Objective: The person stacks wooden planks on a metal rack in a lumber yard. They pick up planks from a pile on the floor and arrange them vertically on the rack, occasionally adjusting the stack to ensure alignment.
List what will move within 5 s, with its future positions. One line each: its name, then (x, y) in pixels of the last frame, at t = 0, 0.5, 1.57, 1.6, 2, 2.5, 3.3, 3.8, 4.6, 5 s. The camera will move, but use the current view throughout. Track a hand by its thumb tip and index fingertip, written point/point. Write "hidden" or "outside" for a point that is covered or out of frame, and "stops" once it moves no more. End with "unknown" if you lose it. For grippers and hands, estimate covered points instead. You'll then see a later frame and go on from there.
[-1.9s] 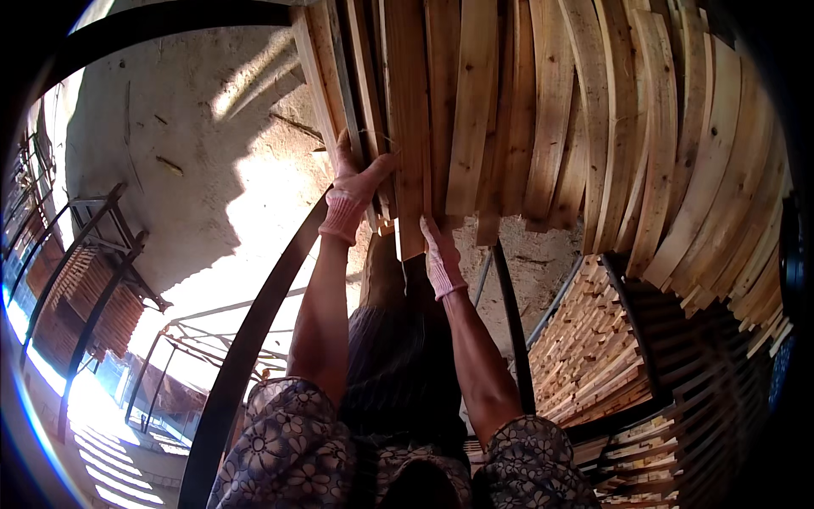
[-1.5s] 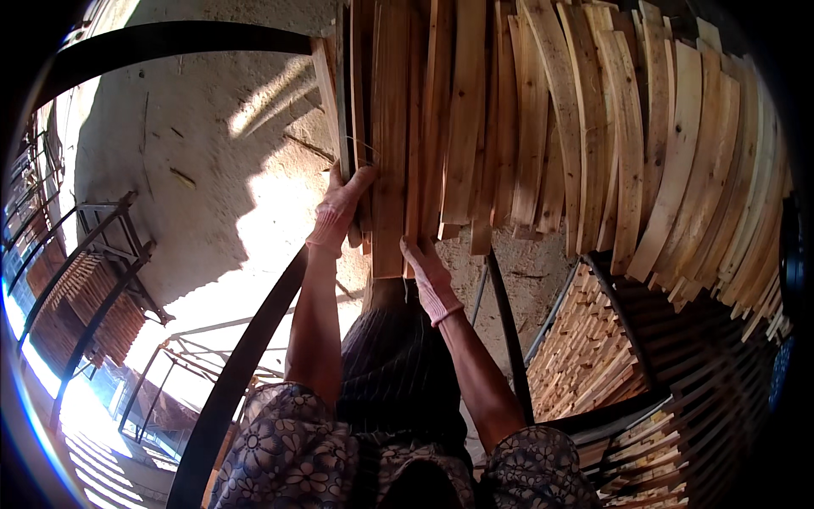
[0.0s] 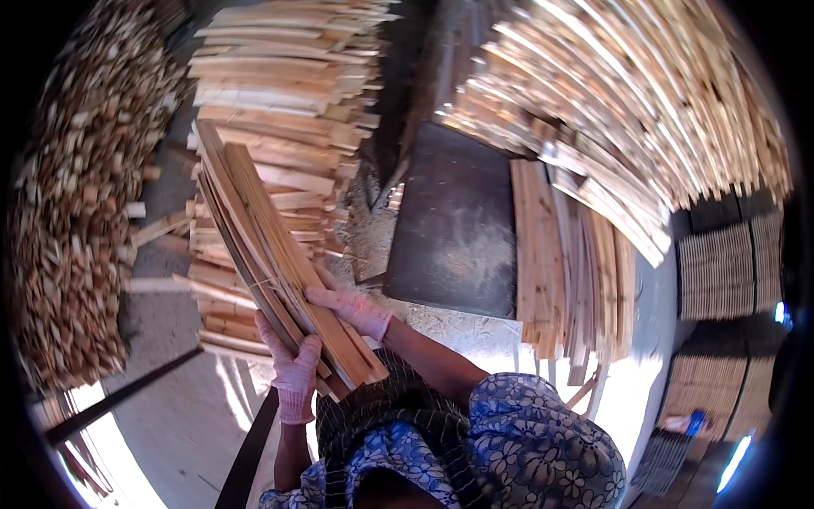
bundle of narrow wooden slats: (280, 261) (590, 244) (623, 271) stops
bundle of wide wooden planks: hidden hidden (251, 284) (251, 284) (251, 284) (257, 286) (235, 314) (248, 324) (496, 162) (681, 213)
left hand: (314, 340)/(262, 311) (531, 351)/(537, 266) (331, 335)/(328, 337) (329, 343)/(327, 345) (293, 313)/(288, 327) (276, 283)/(275, 313) (261, 328)/(272, 329) (265, 339)/(293, 337) (391, 317)/(363, 236) (648, 185)/(635, 147)
right hand: (313, 291)/(308, 266) (573, 317)/(579, 279) (390, 338)/(385, 313) (371, 348)/(363, 327) (338, 318)/(339, 311) (316, 276)/(323, 280) (276, 315)/(286, 316) (271, 318)/(283, 319) (447, 293)/(480, 236) (645, 204)/(641, 221)

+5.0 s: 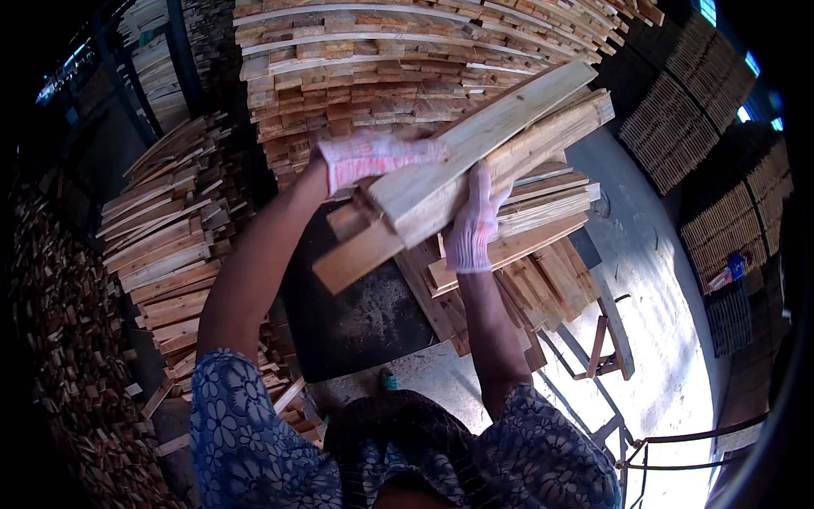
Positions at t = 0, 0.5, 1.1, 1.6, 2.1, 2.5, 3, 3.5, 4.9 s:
bundle of wide wooden planks: (477, 159) (496, 187) stops
single wooden plank: hidden (265, 403) (293, 414) (295, 428) (275, 430) (274, 430) (263, 436) (260, 405) hidden
bundle of mixed wooden planks: (270, 456) (270, 456) (270, 456) (270, 456) (278, 445) (274, 445) (259, 451) (248, 415) (480, 142)
left hand: (426, 162)/(413, 127) (291, 380)/(289, 378) (300, 429)/(306, 427) (341, 459)/(346, 458) (310, 457)/(314, 439) (298, 432)/(309, 444) (273, 460)/(282, 449) (259, 440)/(267, 431) (273, 439)/(280, 441)
right hand: (470, 168)/(497, 179) (323, 284)/(320, 253) (305, 409)/(294, 400) (303, 422)/(284, 422) (301, 435)/(292, 415) (285, 425)/(294, 422) (264, 442)/(274, 433) (281, 433)/(282, 409) (313, 298)/(311, 273)

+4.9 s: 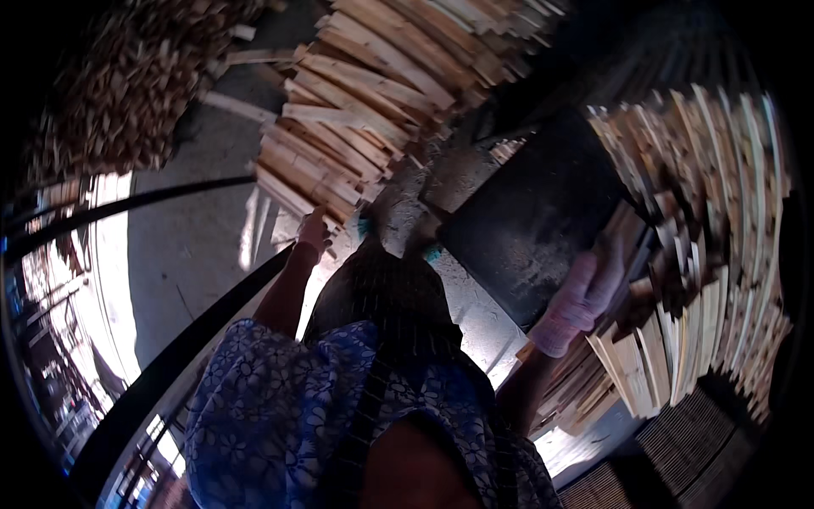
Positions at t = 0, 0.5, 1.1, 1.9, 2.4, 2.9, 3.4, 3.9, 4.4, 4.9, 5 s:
bundle of knotty wooden planks: (312, 165) (312, 165) (305, 173) (308, 176) (306, 175) (321, 206) (312, 181) (630, 218) (736, 354) (726, 319) (726, 319)
left hand: (325, 209)/(327, 216) (350, 231)/(351, 234) (336, 181)/(313, 210) (313, 197)/(320, 197) (310, 188)/(314, 190) (343, 247)/(342, 242) (316, 236)/(318, 223) (459, 268)/(478, 180) (737, 334)/(757, 286) (372, 173)/(371, 170) (328, 207)/(328, 211)
right hand: (581, 251)/(603, 235) (367, 229)/(369, 236) (366, 200)/(379, 201) (345, 179)/(364, 164) (326, 189)/(344, 172) (345, 230)/(361, 218) (334, 225)/(361, 191) (483, 301)/(563, 292) (725, 322)/(707, 333) (437, 247)/(451, 216) (382, 246)/(387, 221)

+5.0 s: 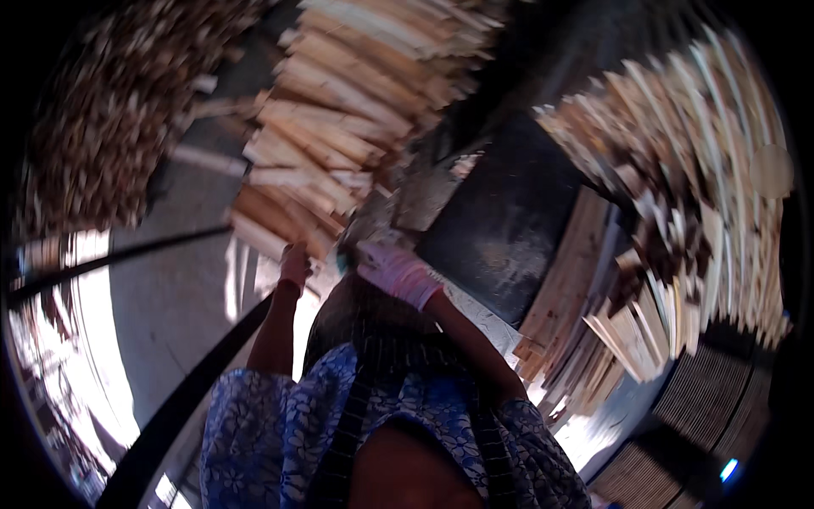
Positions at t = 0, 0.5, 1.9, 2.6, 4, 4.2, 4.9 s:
bundle of broad wooden planks: hidden (274, 225) (279, 235) (275, 238) (329, 177) (595, 285) (738, 306)
left hand: (305, 244)/(306, 248) (321, 292)/(326, 294) (294, 274)/(301, 280) (295, 265)/(295, 269) (303, 268)/(302, 234) (432, 332)/(419, 237) (724, 246)/(721, 217)
right hand: (362, 268)/(363, 245) (341, 252)/(345, 256) (336, 251)/(339, 249) (314, 241)/(318, 244) (377, 220)/(366, 187) (568, 364)/(592, 279) (725, 260)/(720, 280)

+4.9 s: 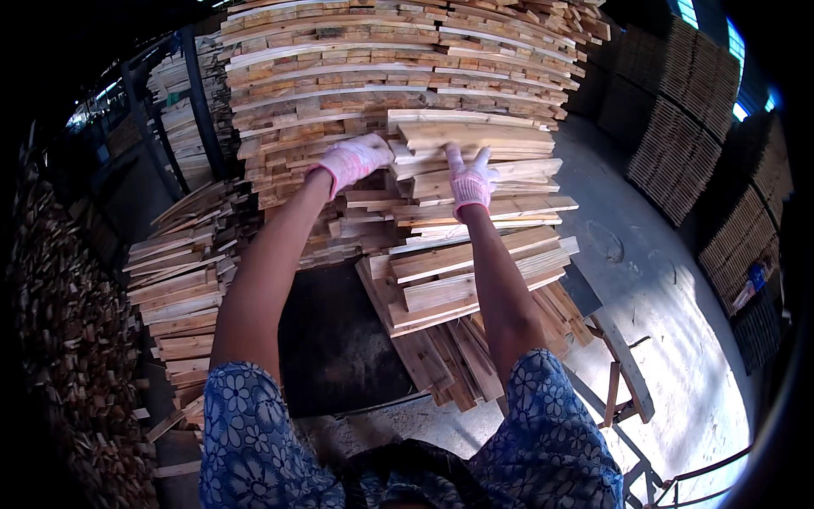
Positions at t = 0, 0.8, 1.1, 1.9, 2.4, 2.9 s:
bundle of thin wooden planks: hidden (264, 487) (264, 487) (264, 487) (281, 485) (281, 476)
single narrow wooden plank: hidden (282, 459) (282, 459) (277, 469) (285, 489) (285, 478)
left hand: (398, 159)/(387, 152) (306, 481)/(314, 482) (319, 489)/(324, 488) (312, 469)/(319, 473) (336, 489)/(331, 495) (304, 472)/(312, 483)
right hand: (449, 148)/(486, 153) (294, 466)/(291, 463) (294, 468)/(298, 463) (273, 454)/(255, 440) (282, 476)/(279, 466) (274, 463)/(281, 463)

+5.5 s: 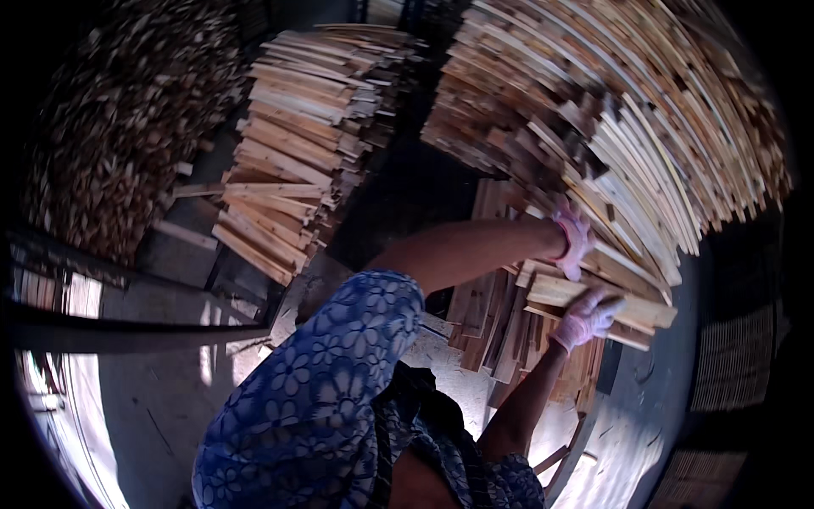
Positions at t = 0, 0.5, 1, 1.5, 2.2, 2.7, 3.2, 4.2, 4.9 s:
bundle of thin wooden planks: (598, 299) (572, 301) (552, 335) (552, 335) (552, 335) (552, 335) (552, 335) (552, 335) hidden
black metal plank cart with upright posts: (293, 159) (293, 159) (293, 159) (293, 159) (293, 159) (210, 228) (238, 263) (229, 260) (219, 235)
left hand: (570, 279)/(582, 237) (430, 312)/(429, 278) (302, 350)/(302, 346) (237, 415)/(244, 411) (132, 359)/(137, 350) (88, 238)/(103, 226) (109, 222)/(119, 215) (96, 229)/(102, 234) (104, 249)/(112, 240)
right hand: (599, 285)/(623, 302) (579, 320)/(598, 327) (555, 318)/(577, 303) (222, 363)/(217, 344) (147, 334)/(151, 307) (220, 337)/(222, 320) (197, 320)/(200, 301) (191, 317)/(189, 303) (232, 355)/(239, 339)

